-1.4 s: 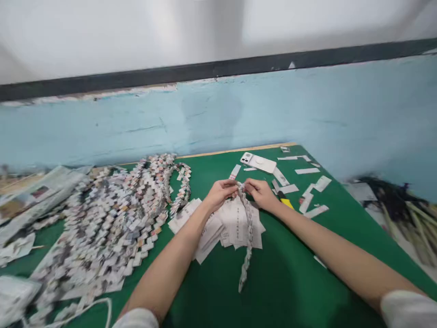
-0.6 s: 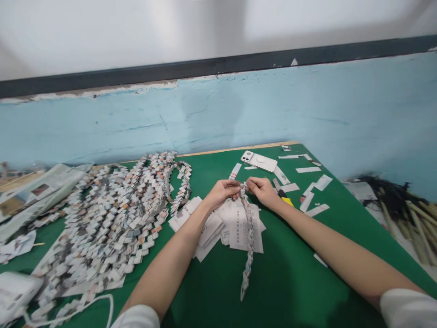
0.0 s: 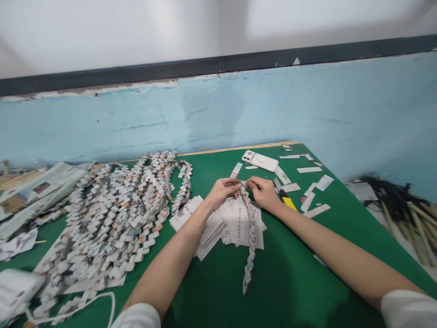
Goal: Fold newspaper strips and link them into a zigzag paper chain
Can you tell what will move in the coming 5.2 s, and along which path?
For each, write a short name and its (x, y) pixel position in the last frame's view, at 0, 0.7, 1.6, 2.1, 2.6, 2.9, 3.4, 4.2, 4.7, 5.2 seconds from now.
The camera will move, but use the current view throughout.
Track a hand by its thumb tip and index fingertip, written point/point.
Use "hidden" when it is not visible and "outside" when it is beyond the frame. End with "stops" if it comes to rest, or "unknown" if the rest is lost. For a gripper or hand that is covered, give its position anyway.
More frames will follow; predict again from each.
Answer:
right hand: (248, 182)/(247, 190) (245, 183)/(243, 186) (245, 180)/(245, 180) (244, 180)/(244, 181) (244, 181)/(243, 182) (243, 181)/(243, 182) (244, 181)/(244, 182) (243, 183)/(243, 185) stops

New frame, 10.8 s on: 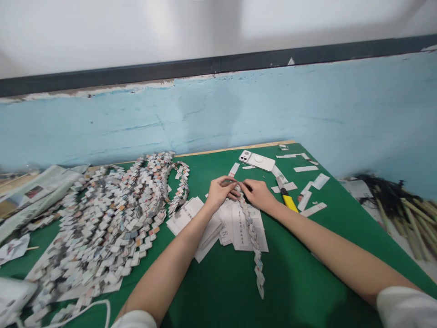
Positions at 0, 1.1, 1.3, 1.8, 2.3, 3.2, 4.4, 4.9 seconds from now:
zigzag paper chain: (253, 235) (250, 235) (246, 239) (243, 242) (233, 236) (220, 231) (220, 236) (215, 218)
left hand: (240, 183)/(236, 182) (238, 181)/(230, 178) (238, 182)/(228, 178) (239, 184)/(234, 179) (240, 183)/(237, 184) (239, 182)/(231, 183) (241, 187)/(235, 181) (217, 170)/(213, 172)
right hand: (240, 184)/(245, 193) (239, 184)/(242, 190) (237, 186)/(242, 188) (238, 189)/(238, 183) (238, 186)/(241, 181) (239, 186)/(241, 183) (240, 181)/(240, 180) (234, 211)/(239, 199)

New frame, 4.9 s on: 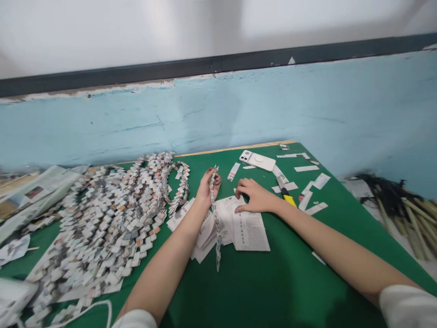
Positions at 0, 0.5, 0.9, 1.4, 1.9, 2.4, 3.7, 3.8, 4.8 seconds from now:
zigzag paper chain: (216, 218) (217, 218) (216, 217) (217, 217) (221, 218) (227, 224) stops
newspaper piece with small photo: (250, 228) (247, 223) (244, 216) (240, 202) (253, 171) (242, 180) stops
left hand: (217, 170)/(214, 172) (220, 171)/(217, 172) (220, 170)/(217, 172) (220, 170)/(217, 172) (223, 172)/(217, 170) (238, 181)/(233, 171) (239, 181)/(236, 176) (239, 182)/(237, 177) (238, 181)/(239, 180)
right hand: (235, 210)/(240, 199) (234, 202)/(239, 201) (236, 195)/(234, 190) (240, 183)/(250, 184) (269, 162)/(267, 165) (254, 167)/(256, 169) (255, 166)/(249, 165) (249, 170)/(249, 165) (249, 170)/(250, 162)

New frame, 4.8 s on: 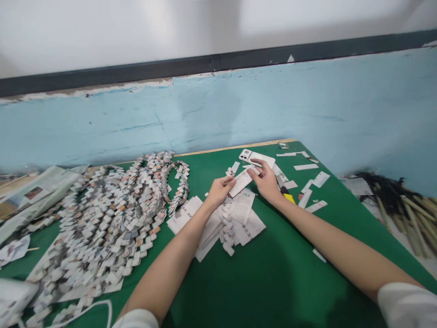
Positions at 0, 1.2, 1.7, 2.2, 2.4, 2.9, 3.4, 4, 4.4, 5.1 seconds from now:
right hand: (249, 169)/(250, 161) (249, 169)/(252, 178) (251, 167)/(254, 177) (250, 168)/(253, 178) (249, 169)/(252, 177) (245, 174)/(245, 168) (251, 168)/(251, 171) (248, 170)/(250, 176) (254, 172)/(253, 172) (251, 166)/(245, 175)

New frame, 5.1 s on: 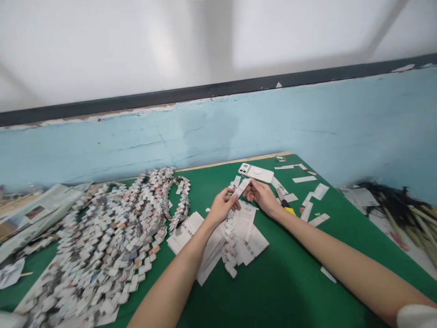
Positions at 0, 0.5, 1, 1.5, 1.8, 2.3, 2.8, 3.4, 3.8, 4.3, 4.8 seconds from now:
left hand: (239, 194)/(237, 195) (242, 199)/(242, 205) (242, 197)/(240, 206) (240, 196)/(240, 207) (241, 195)/(239, 209) (230, 188)/(236, 193) (235, 192)/(235, 189) (239, 195)/(238, 192) (239, 196)/(240, 196) (240, 196)/(241, 204) (240, 195)/(238, 208)
right hand: (251, 180)/(246, 189) (242, 188)/(247, 201) (243, 187)/(248, 201) (240, 192)/(241, 195) (251, 180)/(256, 193) (247, 183)/(246, 185) (250, 185)/(246, 184) (250, 182)/(249, 185) (245, 186)/(242, 193) (243, 188)/(244, 198) (249, 182)/(248, 193)

